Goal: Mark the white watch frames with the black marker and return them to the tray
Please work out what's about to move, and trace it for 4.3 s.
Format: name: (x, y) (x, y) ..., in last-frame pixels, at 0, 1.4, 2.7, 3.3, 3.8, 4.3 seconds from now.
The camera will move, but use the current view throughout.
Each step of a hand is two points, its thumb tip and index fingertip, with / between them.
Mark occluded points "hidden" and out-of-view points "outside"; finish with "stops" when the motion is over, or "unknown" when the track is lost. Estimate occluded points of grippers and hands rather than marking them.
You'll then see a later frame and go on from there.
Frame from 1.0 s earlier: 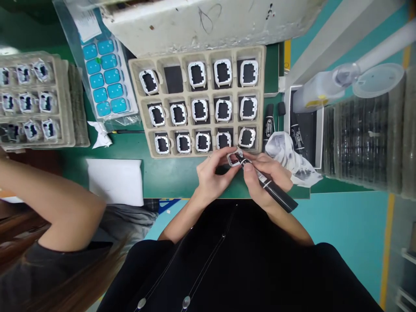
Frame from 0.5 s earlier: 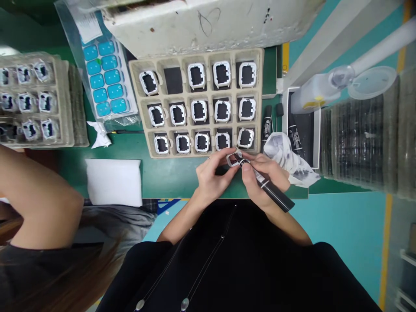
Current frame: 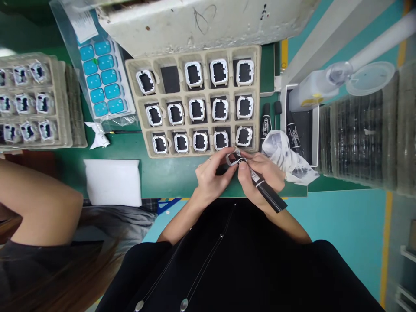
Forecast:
black marker: (261, 185) (262, 184) (263, 182) (270, 188) (273, 190) (288, 195)
white watch frame: (233, 159) (231, 157) (233, 157) (232, 158) (233, 159) (172, 70)
left hand: (235, 161)/(234, 150) (236, 163)/(230, 149) (233, 161)/(233, 151) (243, 170)/(231, 148) (244, 171)/(233, 149) (189, 96)/(174, 67)
right hand: (240, 163)/(241, 167) (238, 162)/(241, 168) (240, 159)/(243, 168) (245, 168)/(249, 174) (249, 171)/(255, 174) (261, 175)/(271, 176)

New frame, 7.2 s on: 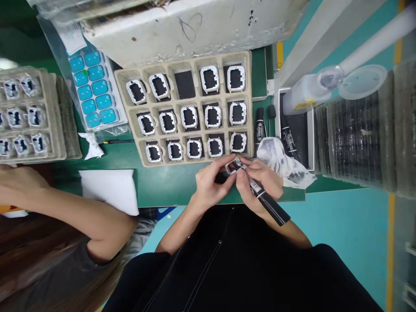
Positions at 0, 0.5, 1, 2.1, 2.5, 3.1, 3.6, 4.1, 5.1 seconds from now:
black marker: (264, 198) (264, 198) (264, 197) (269, 197) (268, 196) (273, 198) (273, 198) (289, 208) (271, 204)
white watch frame: (233, 166) (232, 166) (232, 165) (233, 166) (232, 165) (233, 165) (233, 167) (221, 159) hidden
left hand: (236, 171)/(234, 157) (236, 172)/(232, 160) (237, 171)/(231, 160) (241, 173)/(231, 159) (238, 172)/(230, 159) (237, 172)/(231, 158) (243, 178)/(231, 158) (229, 164)/(217, 142) (213, 94)/(210, 74)
right hand: (238, 170)/(240, 177) (237, 170)/(239, 177) (238, 168)/(240, 176) (240, 170)/(242, 176) (239, 169)/(241, 175) (242, 171)/(246, 181) (243, 173)/(248, 179) (257, 178)/(268, 179) (248, 180)/(253, 185)

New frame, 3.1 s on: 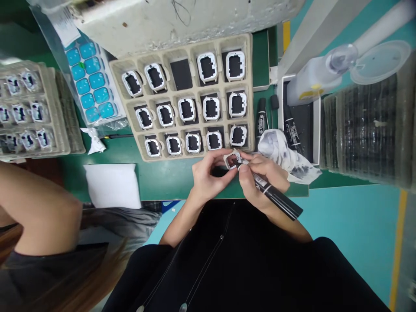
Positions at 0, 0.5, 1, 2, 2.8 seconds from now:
black marker: (273, 193) (273, 193) (290, 204) (271, 200) (283, 191)
white watch frame: (233, 159) (233, 161) (220, 153) hidden (177, 71)
white watch frame: (207, 67) (207, 67) (207, 67) (211, 70) (234, 157)
left hand: (238, 167)/(231, 152) (244, 173)/(231, 152) (228, 158)/(215, 135) (213, 85)/(209, 63) (246, 166)/(235, 145)
right hand: (241, 165)/(245, 176) (242, 167)/(247, 173) (257, 173)/(268, 173) (248, 175)/(253, 179) (256, 165)/(264, 168)

